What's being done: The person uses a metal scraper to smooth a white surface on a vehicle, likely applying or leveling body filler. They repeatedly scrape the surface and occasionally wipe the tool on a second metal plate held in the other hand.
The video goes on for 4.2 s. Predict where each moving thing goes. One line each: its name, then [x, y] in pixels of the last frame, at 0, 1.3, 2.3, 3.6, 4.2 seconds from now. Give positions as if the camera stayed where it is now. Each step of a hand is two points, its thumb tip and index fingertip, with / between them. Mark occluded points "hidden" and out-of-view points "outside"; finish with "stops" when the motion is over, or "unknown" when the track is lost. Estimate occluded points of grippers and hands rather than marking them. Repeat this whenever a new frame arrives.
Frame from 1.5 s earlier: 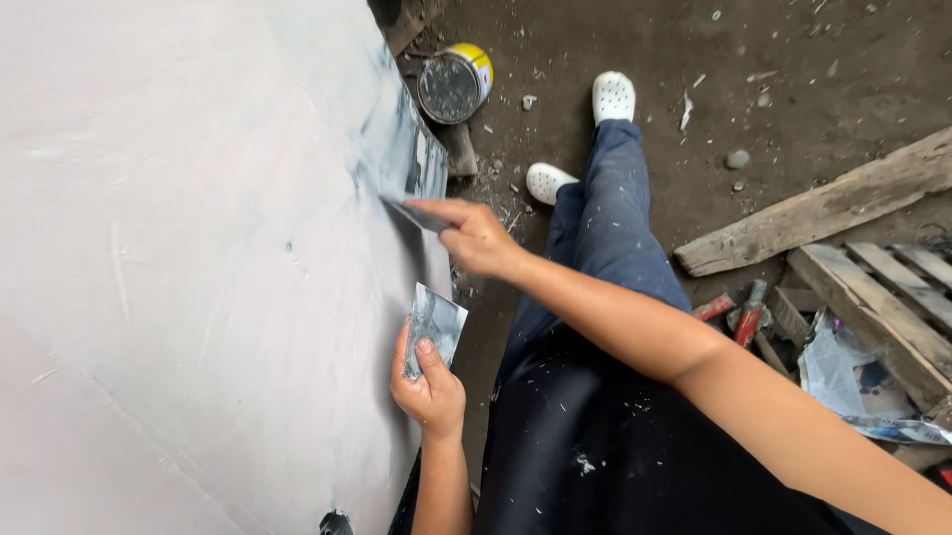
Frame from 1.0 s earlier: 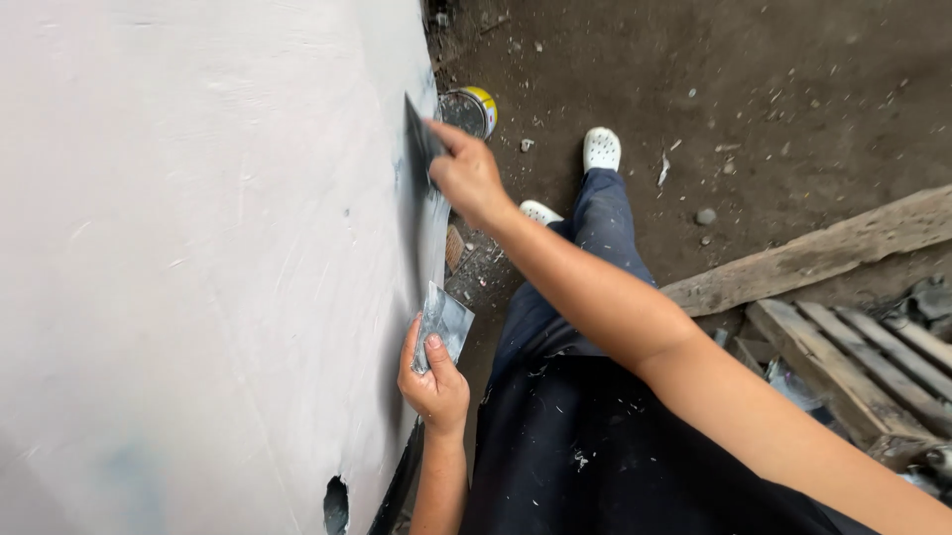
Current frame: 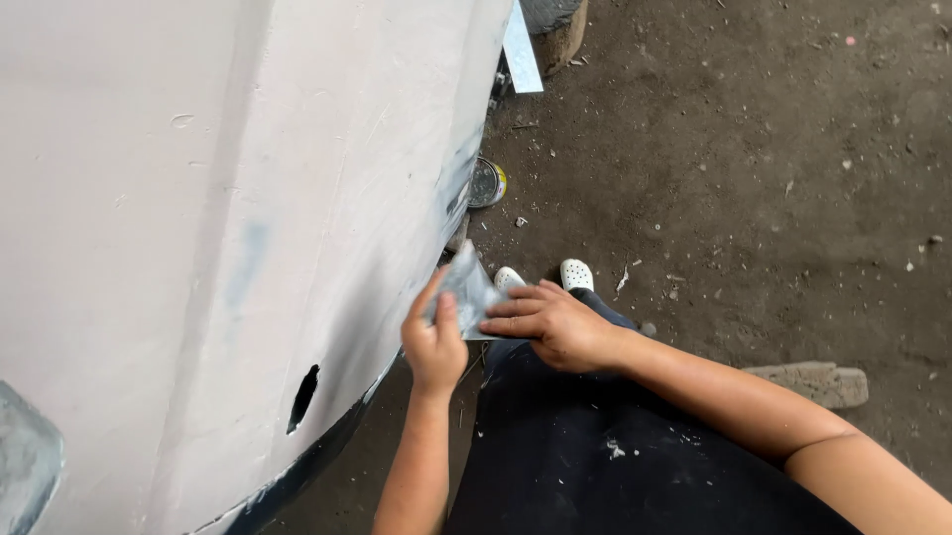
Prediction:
large dark metal scraper: [503, 309] [491, 175] [542, 306] [608, 310] [640, 258]
small light metal scraper plate: [464, 293] [457, 382] [468, 342] [512, 320] [512, 295]
left hand: [448, 294]/[446, 269] [449, 390]/[444, 369] [450, 347]/[446, 317] [514, 306]/[429, 285] [512, 288]/[434, 266]
right hand: [535, 337]/[483, 326] [492, 198]/[485, 152] [568, 325]/[530, 299] [630, 324]/[595, 298] [659, 278]/[629, 246]

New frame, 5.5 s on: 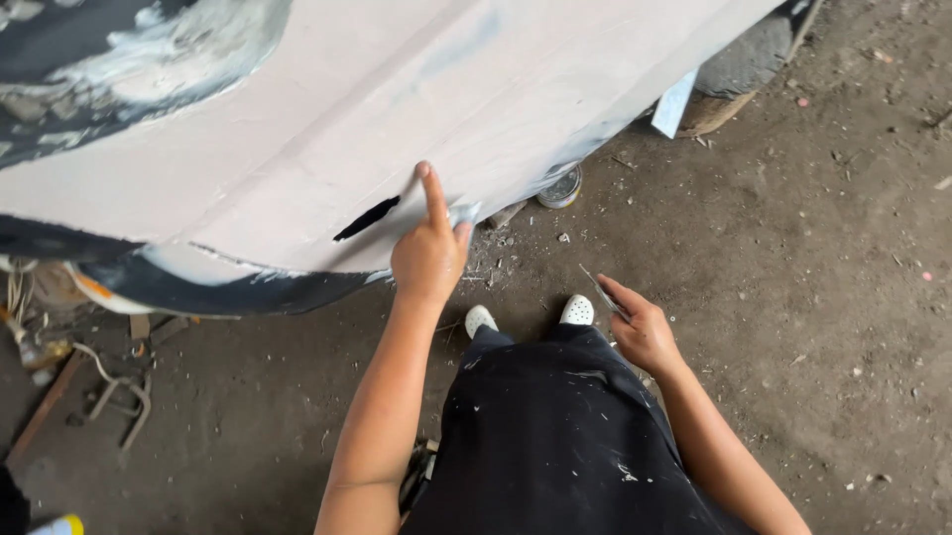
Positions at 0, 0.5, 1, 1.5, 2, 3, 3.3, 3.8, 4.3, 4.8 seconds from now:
large dark metal scraper: [604, 293] [644, 170] [736, 81] [625, 153] [537, 220] [624, 152] [666, 101] [619, 174] [577, 181] [548, 214]
small light metal scraper plate: [464, 223] [399, 378] [393, 382] [397, 353] [468, 254] [467, 279] [468, 289] [476, 289] [472, 301] [478, 289]
left hand: [467, 220]/[423, 166] [408, 367]/[394, 342] [398, 371]/[381, 356] [402, 356]/[381, 338] [453, 255]/[451, 232] [457, 283]/[457, 263] [459, 294]/[457, 275] [469, 292]/[475, 268] [462, 304]/[469, 279] [459, 291]/[470, 276]
right hand: [617, 314]/[604, 276] [643, 198]/[653, 154] [742, 85]/[757, 37] [615, 168]/[633, 122] [549, 245]/[533, 191] [622, 181]/[630, 121] [661, 122]/[683, 61] [621, 183]/[629, 131] [590, 211]/[591, 160] [568, 229]/[575, 178]

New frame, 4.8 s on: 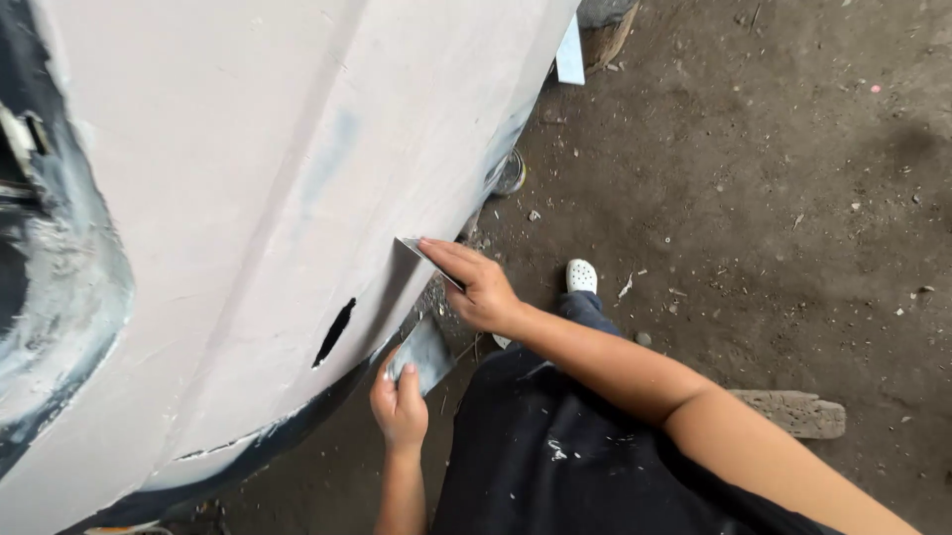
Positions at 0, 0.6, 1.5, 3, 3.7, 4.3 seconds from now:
large dark metal scraper: [434, 263] [440, 343] [548, 289] [510, 183] [521, 142] [485, 290]
small light metal scraper plate: [421, 355] [424, 386] [473, 274] [592, 239] [484, 282] [428, 329]
left hand: [406, 369]/[408, 349] [398, 401]/[392, 377] [491, 293]/[459, 266] [560, 252]/[557, 238] [458, 328]/[459, 312] [421, 359]/[399, 342]
right hand: [459, 263]/[435, 223] [453, 356]/[413, 332] [572, 290]/[519, 292] [517, 181]/[487, 176] [532, 125]/[521, 109] [521, 284]/[482, 311]

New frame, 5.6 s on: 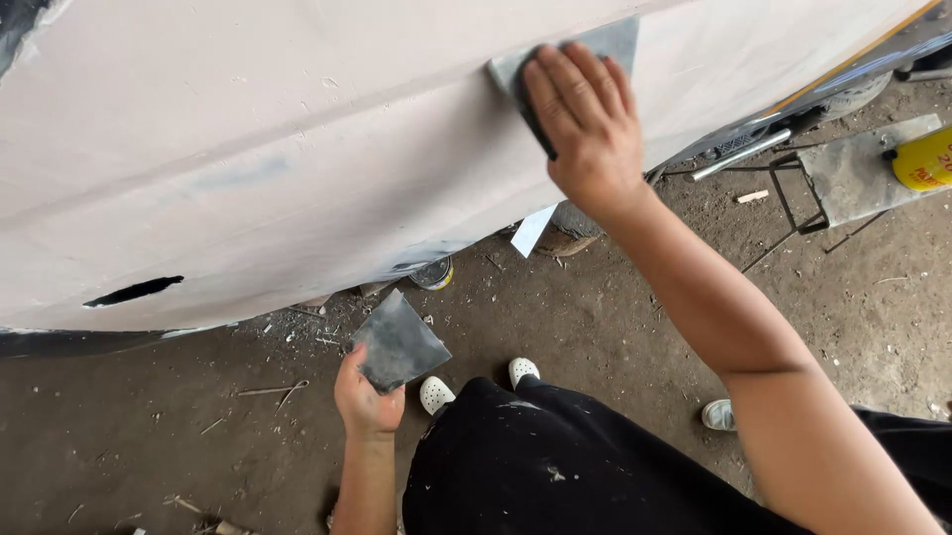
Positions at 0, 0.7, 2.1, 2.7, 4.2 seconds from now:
large dark metal scraper: [562, 74] [489, 267] [578, 71] [564, 65] [529, 362]
small light metal scraper plate: [397, 343] [428, 286] [401, 333] [401, 347] [491, 355]
left hand: [357, 346]/[371, 328] [401, 297]/[404, 288] [392, 329]/[393, 320] [390, 339]/[392, 330] [450, 369]/[472, 326]
right hand: [545, 101]/[536, 67] [503, 274]/[458, 247] [629, 43]/[615, 26] [615, 36]/[613, 16] [538, 404]/[503, 382]

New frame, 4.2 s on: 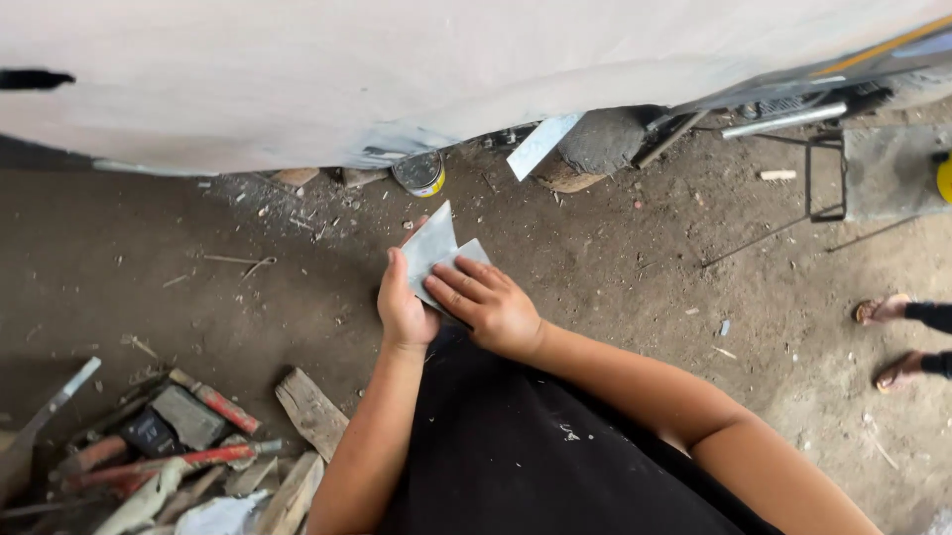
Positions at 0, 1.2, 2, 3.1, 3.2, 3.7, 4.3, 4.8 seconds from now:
large dark metal scraper: [466, 267] [535, 288] [685, 249] [733, 317] [759, 277] [829, 182] [743, 248] [713, 234]
small light metal scraper plate: [431, 253] [501, 232] [672, 213] [627, 249] [652, 260] [679, 237] [670, 242] [639, 233]
left hand: [382, 249]/[422, 219] [497, 225]/[504, 204] [667, 222]/[642, 197] [618, 230]/[645, 241] [643, 229]/[662, 245] [646, 234]/[650, 228] [653, 240]/[652, 224] [611, 233]/[612, 215]
right hand: [462, 314]/[431, 277] [538, 289]/[530, 253] [690, 262]/[695, 226] [740, 300]/[739, 246] [766, 281]/[760, 229] [859, 189]/[860, 161] [744, 270]/[739, 235] [738, 244]/[717, 235]

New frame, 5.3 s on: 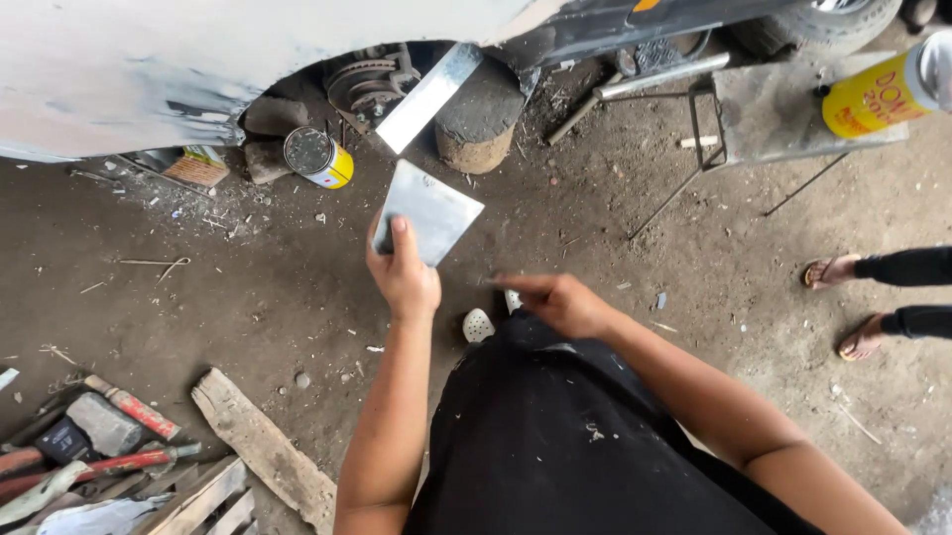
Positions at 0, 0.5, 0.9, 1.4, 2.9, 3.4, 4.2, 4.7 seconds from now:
large dark metal scraper: [518, 294] [494, 263] [477, 296] [578, 113] outside outside outside outside
small light metal scraper plate: [427, 213] [447, 263] [464, 220] [421, 202] outside outside outside outside
left hand: [397, 221]/[403, 206] [439, 257]/[447, 238] [445, 218]/[452, 198] [416, 200]/[411, 184] outside outside outside outside
right hand: [526, 304]/[495, 279] [510, 292]/[467, 264] [497, 313]/[453, 301] [618, 96]/[578, 104] [506, 47]/outside outside outside outside

